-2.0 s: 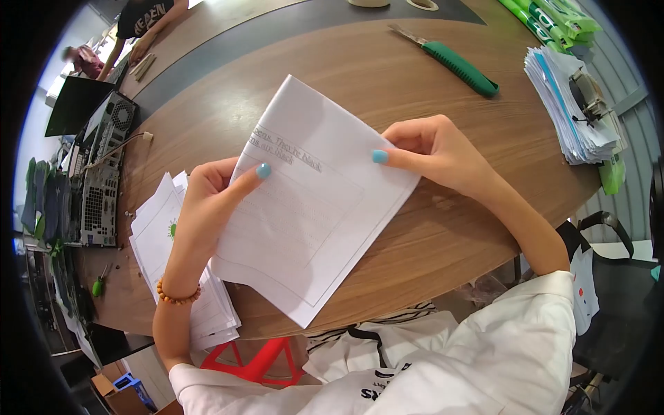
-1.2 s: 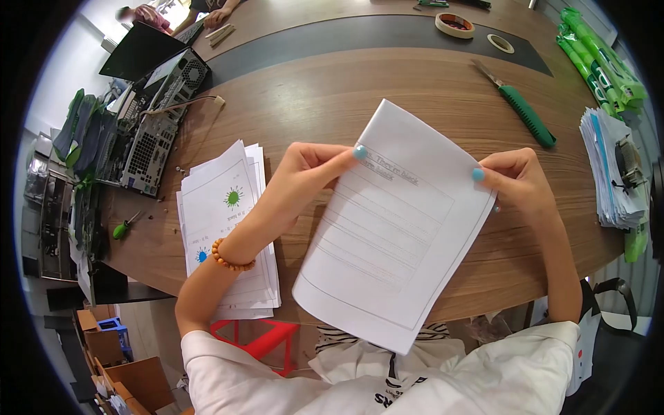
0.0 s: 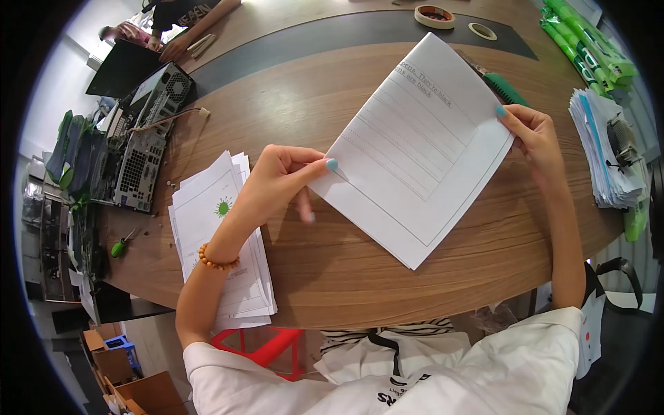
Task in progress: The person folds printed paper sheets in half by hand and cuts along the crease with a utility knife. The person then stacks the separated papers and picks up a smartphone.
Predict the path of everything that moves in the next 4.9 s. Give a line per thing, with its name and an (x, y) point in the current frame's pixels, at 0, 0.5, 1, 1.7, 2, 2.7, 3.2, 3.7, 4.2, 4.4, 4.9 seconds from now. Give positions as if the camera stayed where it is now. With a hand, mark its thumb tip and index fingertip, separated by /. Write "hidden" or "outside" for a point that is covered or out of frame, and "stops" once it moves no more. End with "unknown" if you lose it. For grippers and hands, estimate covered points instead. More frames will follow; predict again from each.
folded printed paper sheets: (417, 150) (402, 115) (370, 177) (361, 179) (359, 179) (371, 153) (387, 167) (384, 161) (383, 152) (359, 125) (300, 104)
green utility knife: (497, 85) (497, 85) (497, 85) (497, 85) (497, 85) (497, 85) (497, 85) (497, 85) (497, 85) (501, 86) (441, 120)
left hand: (329, 159)/(337, 168) (376, 214)/(388, 165) (367, 207)/(393, 190) (382, 240)/(412, 231) (375, 251)/(397, 238) (375, 257)/(390, 248) (372, 264)/(386, 250) (368, 250)/(380, 239) (367, 243)/(377, 231) (351, 207)/(358, 197) (314, 156)/(319, 147)
right hand: (499, 111)/(490, 115) (455, 161)/(442, 171) (470, 140)/(455, 163) (460, 154)/(458, 175) (447, 178)/(436, 179) (447, 173)/(438, 166) (454, 156)/(451, 169) (457, 153)/(458, 119) (481, 124)/(486, 92) (511, 107)/(518, 81) (477, 144)/(458, 112)

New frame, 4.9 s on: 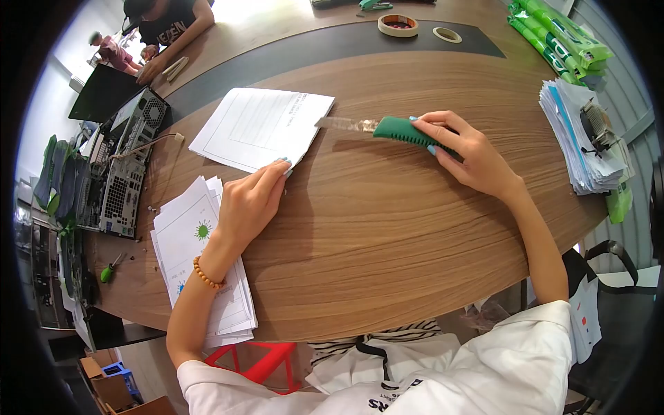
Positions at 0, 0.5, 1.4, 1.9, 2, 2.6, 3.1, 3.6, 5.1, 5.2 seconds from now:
folded printed paper sheets: (265, 127) (274, 129) (295, 142) (296, 146) (302, 148) (296, 158) (293, 162) hidden (291, 165) (291, 165)
green utility knife: (396, 130) (397, 135) (415, 125) (424, 135) (435, 143) (434, 156) (415, 154) (404, 156) (362, 142) (357, 139)
left hand: (281, 176)/(285, 166) (287, 182)/(293, 172) (305, 205)/(313, 194) (298, 211)/(300, 209) (301, 220)/(298, 217) (353, 167)/(310, 120) (354, 168)/(307, 123) unknown
right hand: (440, 148)/(416, 120) (436, 154)/(413, 128) (441, 136)/(429, 111) (451, 145)/(436, 118) (464, 152)/(445, 124) (461, 167)/(440, 141) (453, 160)/(433, 133) (445, 165)/(424, 137) (406, 150)/(393, 125) (400, 147)/(389, 121)

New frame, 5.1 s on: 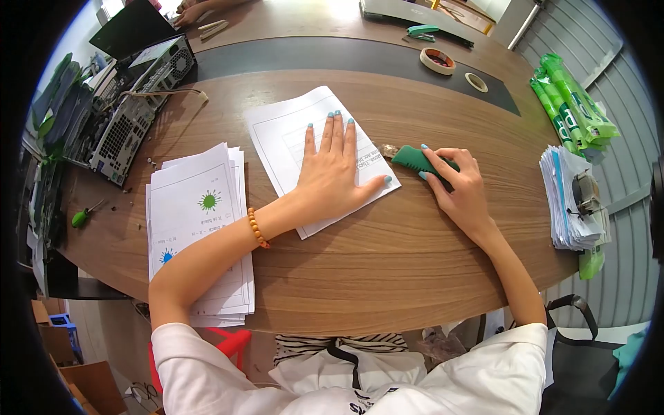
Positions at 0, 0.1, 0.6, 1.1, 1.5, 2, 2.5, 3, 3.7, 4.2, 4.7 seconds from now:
folded printed paper sheets: (320, 159) (319, 158) (319, 158) (321, 158) (324, 158) (325, 157) (326, 156) (340, 159) (329, 158) hidden hidden
green utility knife: (409, 158) (404, 154) (408, 159) (415, 159) (407, 159) (416, 158) (399, 115) (436, 118) (428, 152) (403, 140) (410, 136)
right hand: (428, 175)/(426, 150) (424, 171)/(422, 146) (428, 177)/(425, 151) (435, 176)/(430, 150) (422, 176)/(417, 150) (430, 175)/(424, 148) (412, 134)/(410, 110) (452, 128)/(450, 112) (445, 168)/(444, 151) (412, 152)/(423, 138) (419, 147)/(433, 133)

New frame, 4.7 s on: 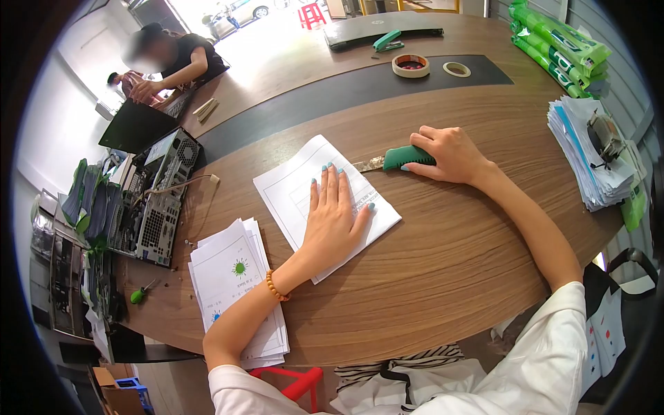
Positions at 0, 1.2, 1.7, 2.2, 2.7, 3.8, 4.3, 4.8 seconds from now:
folded printed paper sheets: hidden hidden hidden hidden (328, 206) (336, 224) stops
green utility knife: (396, 159) (397, 158) (389, 159) (394, 155) (383, 148) (377, 174) (367, 174) (379, 160)
right hand: (408, 167)/(419, 147) (407, 165)/(419, 146) (402, 167)/(412, 149) (406, 164)/(414, 144) (394, 158)/(398, 137) (389, 187)/(403, 168) (378, 183)/(392, 166) (394, 171)/(404, 150)

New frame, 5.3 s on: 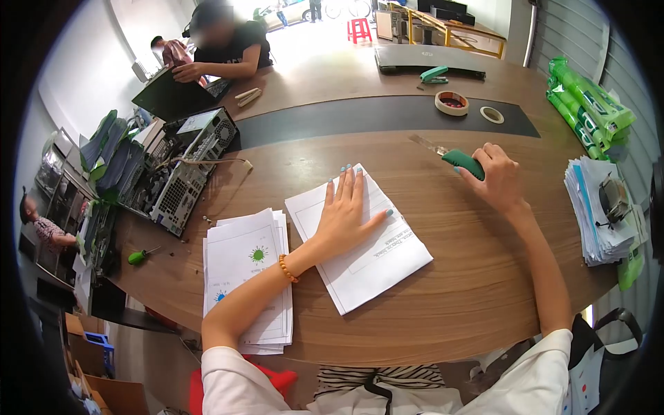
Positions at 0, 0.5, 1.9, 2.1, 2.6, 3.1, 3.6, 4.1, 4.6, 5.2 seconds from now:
green utility knife: (454, 158) (450, 164) (439, 181) (438, 184) (441, 187) (434, 190) (404, 183) (411, 125) (422, 146) (437, 153)
left hand: (383, 213)/(356, 173) (381, 201)/(352, 163) (378, 198)/(349, 168) (378, 199)/(349, 168) (379, 200)/(349, 164) (378, 207)/(353, 165) (380, 208)/(354, 175) unknown
right hand: (462, 169)/(478, 164) (458, 176)/(473, 169) (452, 188)/(466, 179) (452, 192)/(465, 181) (455, 193)/(468, 181) (448, 199)/(458, 184) (413, 194)/(426, 177) (415, 135)/(433, 128) (412, 156)/(423, 139) (368, 330)/(344, 330)

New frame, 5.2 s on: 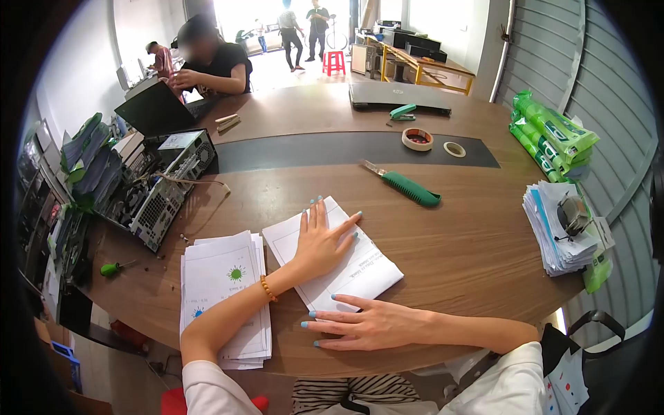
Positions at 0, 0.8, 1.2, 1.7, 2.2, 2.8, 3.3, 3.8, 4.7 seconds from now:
folded printed paper sheets: (332, 257) (334, 261) (333, 259) (355, 264) stops
green utility knife: (402, 184) (402, 184) (402, 184) (402, 184) (402, 184) (396, 180) (452, 200) (486, 264) (481, 285)
left hand: (351, 238)/(355, 210) (352, 236)/(350, 218) (350, 234)/(347, 215) (339, 230)/(323, 219) (380, 268)/(369, 224) (380, 271)/(369, 228) stops
right hand: (344, 342)/(321, 342) (365, 320)/(347, 310) (367, 312)/(354, 299) (412, 259)/(410, 257) (413, 258)/(406, 258) (408, 192)/(417, 174) (463, 221)/(473, 209) (492, 282)/(501, 270) (486, 300)/(498, 286)

